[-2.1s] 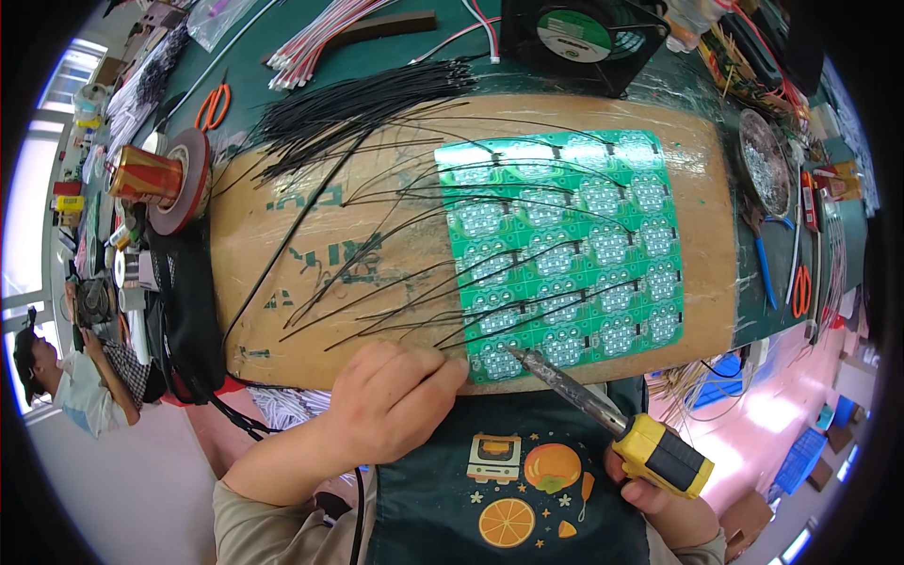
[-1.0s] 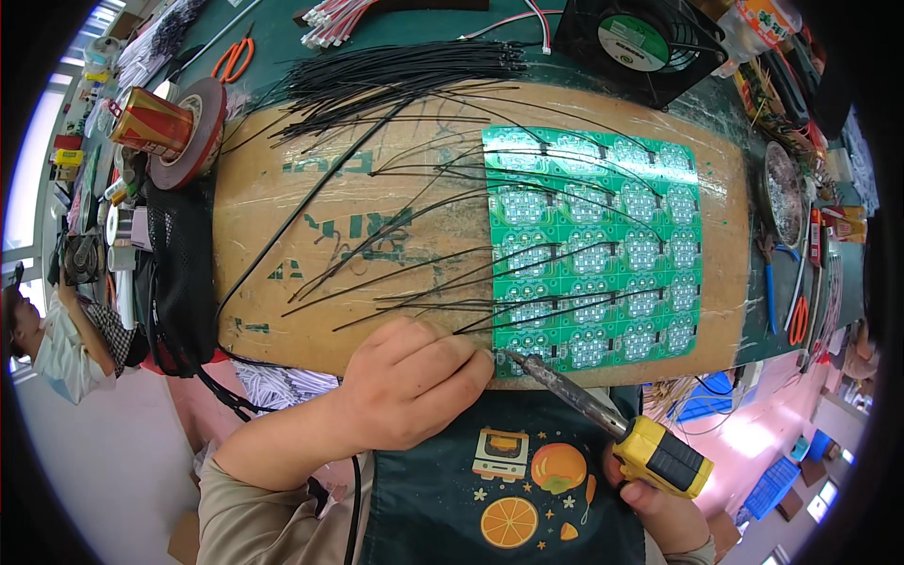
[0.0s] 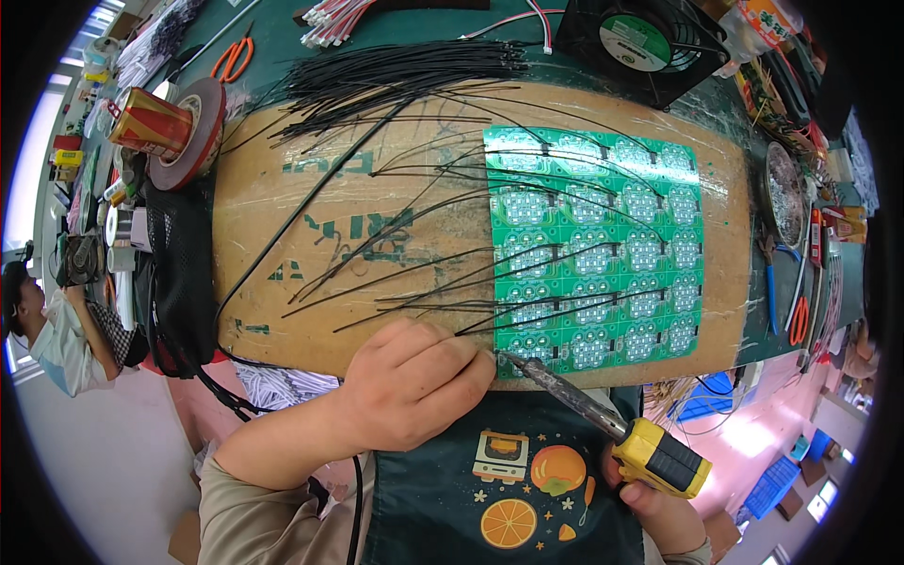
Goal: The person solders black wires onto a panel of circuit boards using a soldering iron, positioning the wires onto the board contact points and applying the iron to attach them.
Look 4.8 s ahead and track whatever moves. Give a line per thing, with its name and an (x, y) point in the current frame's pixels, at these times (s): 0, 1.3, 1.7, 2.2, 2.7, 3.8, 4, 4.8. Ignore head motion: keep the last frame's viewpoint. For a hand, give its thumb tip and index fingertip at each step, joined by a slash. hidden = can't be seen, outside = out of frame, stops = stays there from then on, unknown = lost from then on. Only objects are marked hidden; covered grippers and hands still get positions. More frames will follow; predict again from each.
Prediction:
yellow and black soldering gun: (634, 441) (665, 405) (658, 402) (660, 400) (672, 404) (724, 356) (740, 383) (642, 462)
thin black wire: (497, 353) (448, 364) (448, 364) (448, 364) (448, 364) (448, 364) hidden hidden
small bunch of black wires: hidden hidden (452, 65) (457, 58) (447, 64) (621, 412) (608, 395) (539, 348)
left hand: (464, 376)/(488, 359) (446, 179)/(446, 163) (426, 55)/(424, 54) (433, 63)/(430, 55) (433, 61)/(430, 48) (571, 459)/(614, 431) (556, 400)/(614, 380) (498, 376)/(542, 357)
right hand: (605, 490)/(613, 481) (656, 474)/(635, 437) (637, 466)/(630, 407) (645, 462)/(633, 439) (652, 467)/(638, 432) (630, 428)/(646, 392) (630, 480)/(694, 376) (609, 507)/(615, 479)

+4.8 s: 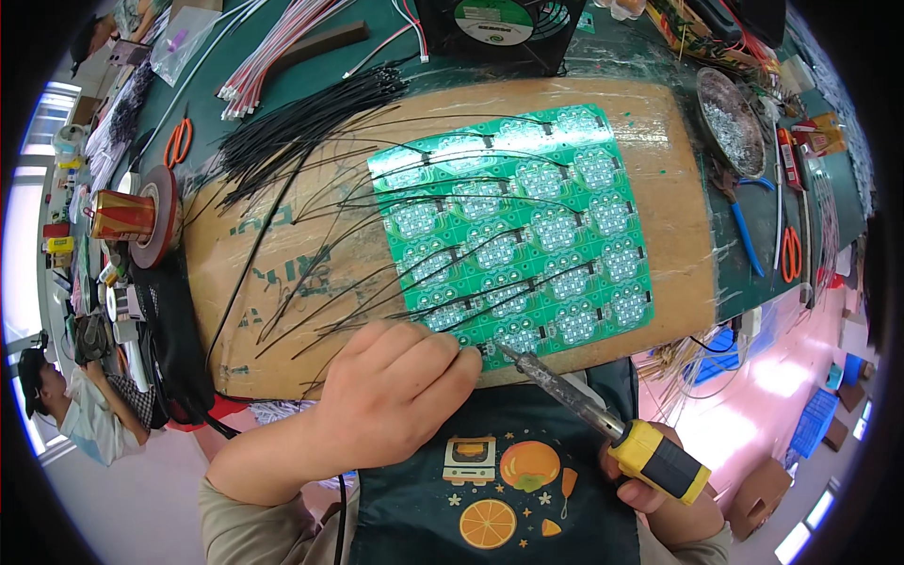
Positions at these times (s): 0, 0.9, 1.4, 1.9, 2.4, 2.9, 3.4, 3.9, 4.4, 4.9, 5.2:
yellow and black soldering gun: (631, 442) (624, 425) (621, 423) (621, 425) (624, 425) (621, 423) (712, 372) (801, 273) (625, 424) stops
right hand: (601, 494)/(607, 464) (598, 478)/(602, 465) (595, 476)/(603, 469) (598, 475)/(607, 470) (598, 476)/(604, 469) (597, 475)/(605, 468) (688, 441)/(679, 369) (768, 329)/(765, 272) (609, 477)/(615, 465) (598, 473)/(612, 469) (602, 470)/(613, 468)

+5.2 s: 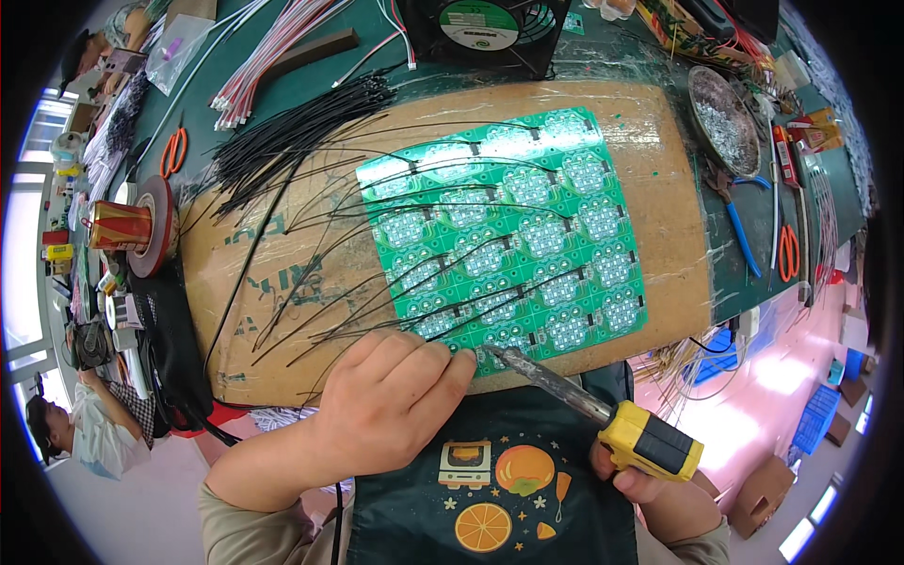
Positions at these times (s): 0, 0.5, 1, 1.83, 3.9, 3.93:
yellow and black soldering gun: (620, 425) (639, 422) (658, 420) (641, 426) stops
small bunch of black wires: (473, 350) (471, 352) (511, 346) (526, 336) stops
left hand: (437, 382)/(470, 357) (433, 377)/(466, 358) (458, 371)/(505, 351) (488, 358)/(524, 343) stops
right hand: (598, 475)/(609, 473) (621, 480)/(613, 462) (641, 478)/(628, 453) (614, 479)/(622, 470) (622, 477)/(628, 471) (622, 477)/(627, 470)

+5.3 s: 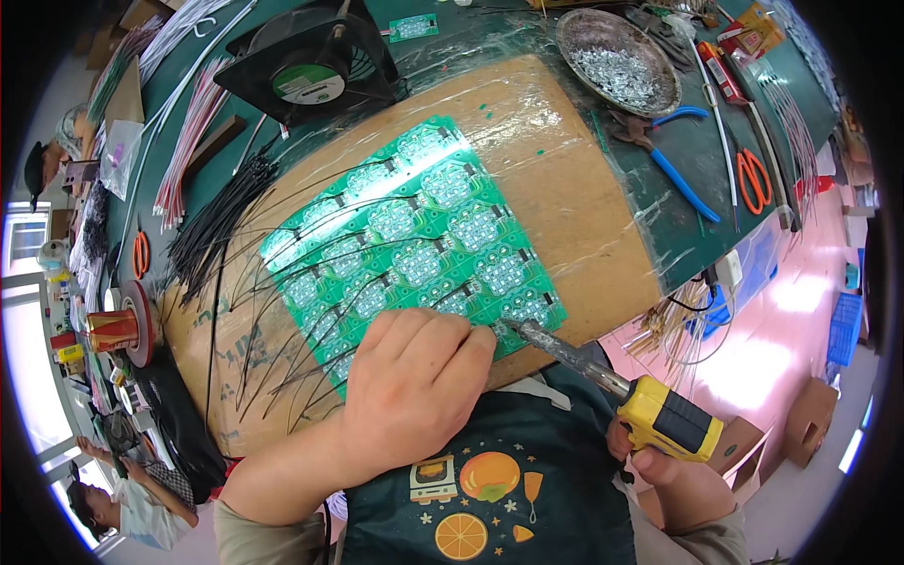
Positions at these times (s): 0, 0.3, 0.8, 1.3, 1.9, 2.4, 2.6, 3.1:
right hand: (627, 459)/(630, 448) (614, 460)/(623, 452) (618, 457)/(621, 446) (618, 458)/(619, 440) (622, 460)/(620, 432) (621, 458)/(618, 434) stops

